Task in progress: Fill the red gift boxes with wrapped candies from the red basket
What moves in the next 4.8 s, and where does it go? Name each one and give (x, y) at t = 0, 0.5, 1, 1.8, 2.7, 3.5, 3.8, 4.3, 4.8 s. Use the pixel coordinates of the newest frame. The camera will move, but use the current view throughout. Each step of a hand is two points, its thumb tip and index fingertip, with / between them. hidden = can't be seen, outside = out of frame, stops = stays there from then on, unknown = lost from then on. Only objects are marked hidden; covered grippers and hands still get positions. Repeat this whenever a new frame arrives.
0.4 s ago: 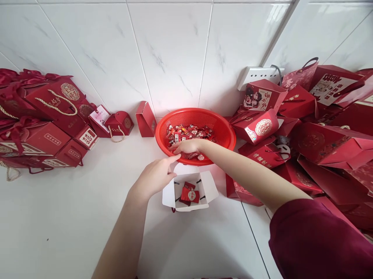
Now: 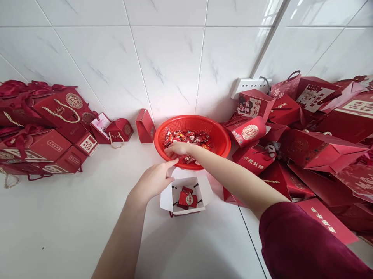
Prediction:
small red gift box with gold emblem: (186, 195) (186, 195) (186, 195) hidden (197, 210) (203, 213) (201, 214) (195, 222) (95, 127)
orange-red wrapped candy: hidden hidden hidden (223, 184) (210, 195) hidden hidden hidden hidden

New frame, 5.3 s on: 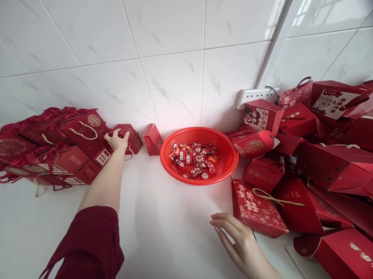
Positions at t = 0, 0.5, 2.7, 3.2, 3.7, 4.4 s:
small red gift box with rounded flaps: (253, 143) (253, 143) (253, 142) (215, 238) (206, 235) (205, 241)
right hand: (222, 230)/(212, 226) (222, 229)/(212, 224) (271, 138)/(262, 130) (237, 217)/(231, 214) (226, 224)/(219, 216) (238, 239)/(221, 230)

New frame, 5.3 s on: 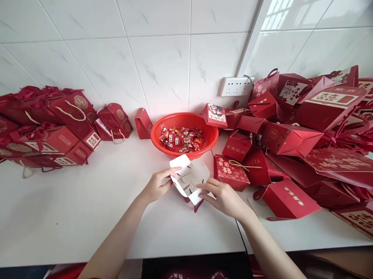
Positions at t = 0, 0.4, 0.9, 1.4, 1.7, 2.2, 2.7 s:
small red gift box with rounded flaps: (190, 181) (182, 178) (184, 177) (185, 179) stops
left hand: (172, 180)/(177, 181) (168, 174)/(168, 179) (171, 175)/(170, 179) stops
right hand: (202, 195)/(197, 189) (190, 158)/(188, 161) (189, 153)/(183, 138) (185, 150)/(185, 146) (189, 146)/(189, 143) (185, 153)/(185, 149) (185, 153)/(186, 150)

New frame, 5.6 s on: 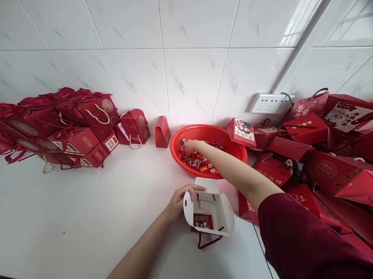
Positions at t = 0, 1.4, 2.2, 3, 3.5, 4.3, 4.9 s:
small red gift box with rounded flaps: (208, 211) (218, 223) (206, 208) (209, 212) (220, 215) (218, 211) (216, 212)
orange-red wrapped candy: hidden hidden hidden (193, 171) (219, 215) hidden hidden
left hand: (194, 199)/(192, 203) (191, 197)/(190, 205) (186, 199)/(188, 206) (191, 195)/(190, 205) (195, 199)/(189, 177) (204, 214)/(204, 186) (201, 211)/(205, 192)
right hand: (184, 154)/(184, 152) (228, 213)/(224, 193) (185, 155)/(184, 150) (196, 175)/(193, 175) (235, 234)/(231, 186) (217, 238)/(215, 203) (225, 209)/(227, 191)

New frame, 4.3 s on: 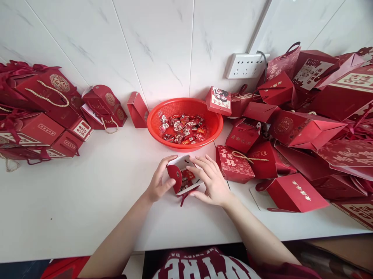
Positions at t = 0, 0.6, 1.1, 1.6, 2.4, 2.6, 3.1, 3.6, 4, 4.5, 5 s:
small red gift box with rounded flaps: (184, 175) (183, 176) (181, 183) (171, 186) (121, 181) (99, 151) (79, 76) (82, 79) (79, 76) stops
red floral gift box with gold cord: (234, 164) (234, 164) (234, 164) (234, 164) (234, 164) (234, 164) (234, 164) (234, 164) (234, 164) (233, 162) (206, 175)
left hand: (176, 181)/(177, 158) (173, 179)/(177, 163) (185, 194)/(184, 162) (174, 199)/(174, 178) (129, 190)/(107, 175) (106, 161)/(77, 148) (90, 75)/(59, 69) (93, 81)/(50, 67) (147, 140)/(128, 126) (168, 175)/(159, 161) (194, 193)/(192, 172)
right hand: (188, 197)/(187, 170) (197, 174)/(197, 158) (187, 186)/(182, 171) (185, 191)/(176, 180) (183, 199)/(177, 198) (183, 196)/(177, 197) (183, 191)/(177, 190) (182, 190)/(177, 190) (190, 186)/(184, 179) (227, 177)/(230, 164) (211, 213)/(217, 205)

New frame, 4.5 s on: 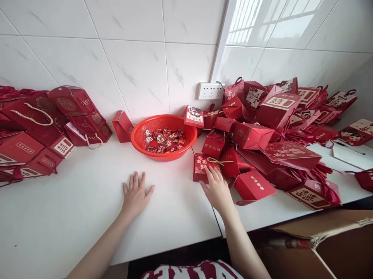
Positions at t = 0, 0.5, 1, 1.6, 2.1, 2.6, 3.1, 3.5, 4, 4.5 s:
red floral gift box with gold cord: (206, 167) (182, 180) (172, 182) (174, 176) (157, 191) (152, 170) (153, 173) (159, 172) (166, 172) (166, 171)
left hand: (151, 186)/(143, 173) (171, 196)/(170, 179) (178, 205)/(185, 185) (174, 194)/(172, 190) (150, 175)/(155, 179) (143, 173)/(149, 161) (141, 177)/(146, 164) (149, 165)/(153, 154) (158, 159)/(165, 151) (160, 157)/(151, 167)
right hand: (202, 180)/(204, 169) (186, 212)/(191, 204) (179, 213)/(183, 184) (191, 172)/(184, 175) (167, 169)/(169, 179) (166, 147)/(167, 146) (167, 155)/(162, 145) (170, 139)/(166, 135) (177, 138)/(171, 131) (164, 152)/(159, 149)

